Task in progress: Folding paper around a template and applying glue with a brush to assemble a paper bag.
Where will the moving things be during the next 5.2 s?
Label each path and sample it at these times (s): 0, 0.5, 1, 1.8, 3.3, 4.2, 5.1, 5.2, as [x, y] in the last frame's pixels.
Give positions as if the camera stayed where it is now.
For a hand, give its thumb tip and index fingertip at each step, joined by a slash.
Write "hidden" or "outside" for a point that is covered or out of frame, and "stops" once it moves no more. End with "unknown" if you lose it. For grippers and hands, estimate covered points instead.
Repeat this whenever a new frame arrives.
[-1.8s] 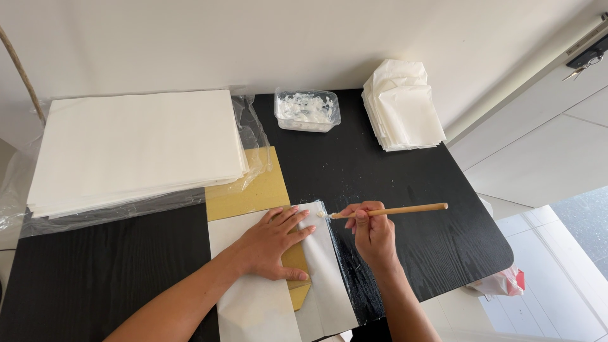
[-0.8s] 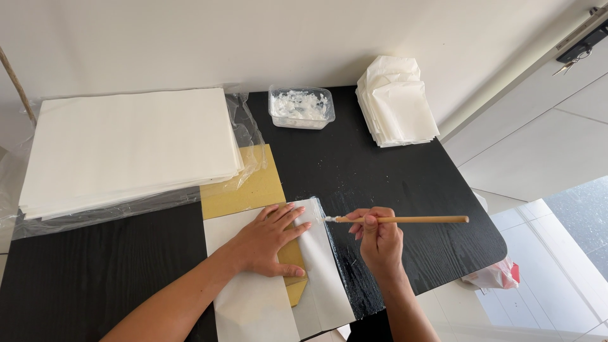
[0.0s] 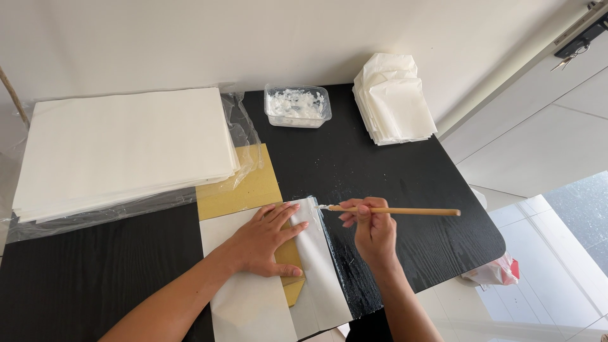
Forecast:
wooden glue brush: [389, 210] [395, 213] [383, 207] [389, 208] [391, 236] [419, 248] [383, 246] [383, 242]
right hand: [364, 203]/[358, 208] [372, 211]/[365, 220] [364, 210]/[359, 217] [365, 208]/[359, 212] [365, 229]/[358, 229] [391, 233]/[382, 226] [359, 235]/[352, 233] [358, 231]/[351, 230]

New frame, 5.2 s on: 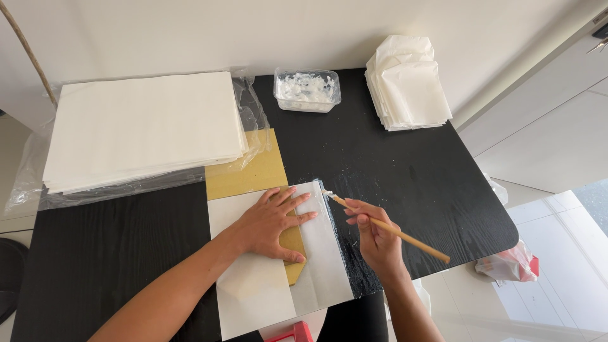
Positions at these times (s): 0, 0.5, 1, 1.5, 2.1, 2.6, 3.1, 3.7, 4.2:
wooden glue brush: [384, 225] [377, 210] [380, 203] [386, 202] [402, 220] [399, 231] [417, 236] [407, 231] [404, 232]
right hand: [360, 213]/[353, 212] [355, 202]/[348, 204] [359, 195]/[351, 202] [363, 191]/[355, 197] [379, 215]/[370, 226] [365, 224]/[366, 222] [376, 231]/[375, 232] [374, 234]/[369, 238] [373, 239]/[366, 245]

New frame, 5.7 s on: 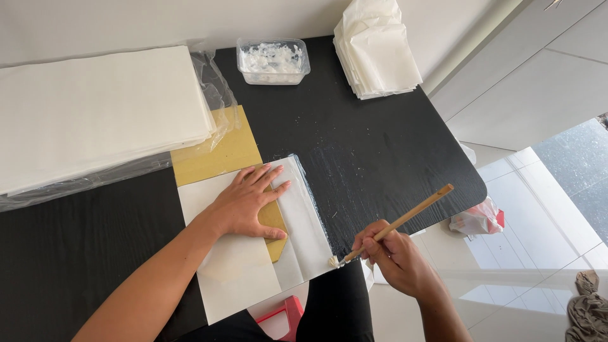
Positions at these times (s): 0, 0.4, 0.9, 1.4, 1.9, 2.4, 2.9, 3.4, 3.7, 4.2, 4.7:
wooden glue brush: [392, 227] [393, 228] [432, 250] [410, 270] [415, 266] [433, 261] [408, 260] [401, 245] [411, 256] [411, 227] [385, 194]
right hand: [367, 240]/[363, 249] [360, 231]/[351, 233] [381, 254]/[382, 254] [361, 262]/[367, 263] [365, 251]/[369, 255] [378, 255]/[383, 260] [363, 266]/[366, 268] [359, 241]/[358, 243] [365, 257]/[366, 262] [372, 231]/[373, 243] [349, 201]/[351, 211]

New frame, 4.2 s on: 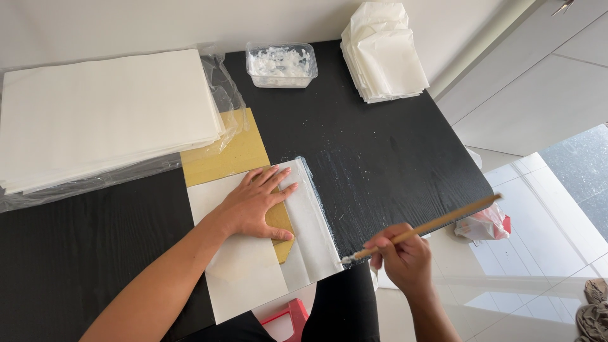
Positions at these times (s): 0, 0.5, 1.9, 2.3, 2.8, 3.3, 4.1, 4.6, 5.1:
wooden glue brush: [419, 230] [392, 196] [348, 124] [358, 127] [365, 169] [384, 204] [393, 233] [440, 122] [335, 60]
left hand: [293, 238]/[298, 186] [295, 241]/[297, 190] [294, 234]/[302, 188] [295, 234]/[303, 189] [293, 240]/[299, 193] [295, 240]/[297, 192] [294, 237]/[302, 190] [300, 228]/[296, 185] [300, 223]/[295, 174]
right hand: [379, 234]/[380, 246] [356, 203]/[358, 214] [316, 137]/[319, 144] [323, 131]/[323, 136] [328, 170]/[332, 177] [346, 206]/[348, 214] [363, 244]/[366, 253] [413, 116]/[395, 120] [322, 56]/[326, 59]

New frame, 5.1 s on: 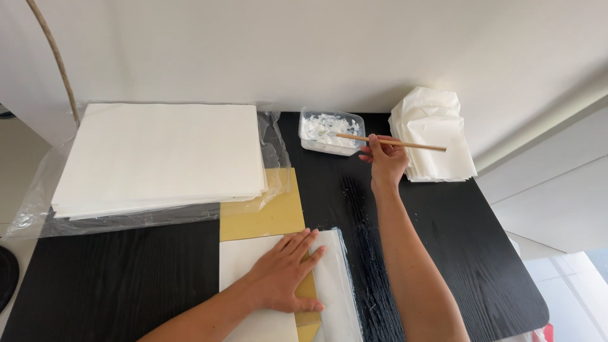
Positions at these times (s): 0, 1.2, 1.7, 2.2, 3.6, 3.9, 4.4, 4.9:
wooden glue brush: [385, 142] [367, 150] stops
white paper sheet (bag): [288, 294] [290, 306] [291, 303] [292, 305] [286, 304] [284, 306] [271, 310] [271, 311]
left hand: [325, 308]/[326, 247] [304, 309]/[283, 242] outside/[257, 267] outside/[260, 268] outside/[268, 265] outside/[267, 270] outside/[263, 270] outside/[278, 278]
right hand: [373, 135]/[376, 138] [313, 238]/[316, 230] [318, 253]/[316, 230] [321, 264]/[323, 224] [383, 275]/[334, 255] [384, 274]/[327, 248] [380, 282]/[328, 247] [336, 277]/[309, 244]

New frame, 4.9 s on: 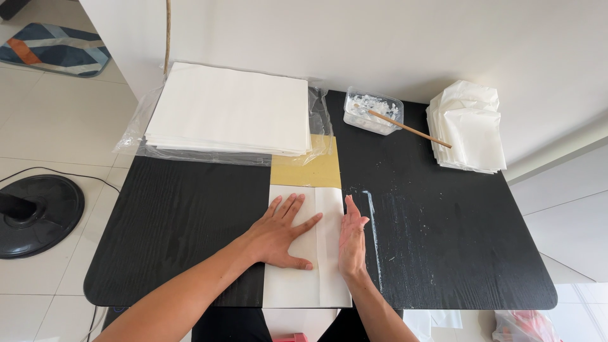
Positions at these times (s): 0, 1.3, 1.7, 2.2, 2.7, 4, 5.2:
left hand: [317, 272]/[318, 216] [309, 273]/[320, 205] [322, 325]/[321, 251] [319, 332]/[330, 299] [322, 335]/[314, 278] [300, 300]/[293, 262] [285, 264]/[295, 248]
right hand: [371, 215]/[347, 195] [314, 336]/[317, 295] [324, 269]/[320, 240] [318, 220]/[315, 197] [325, 264]/[319, 236] [336, 299]/[332, 262] [326, 280]/[323, 250]

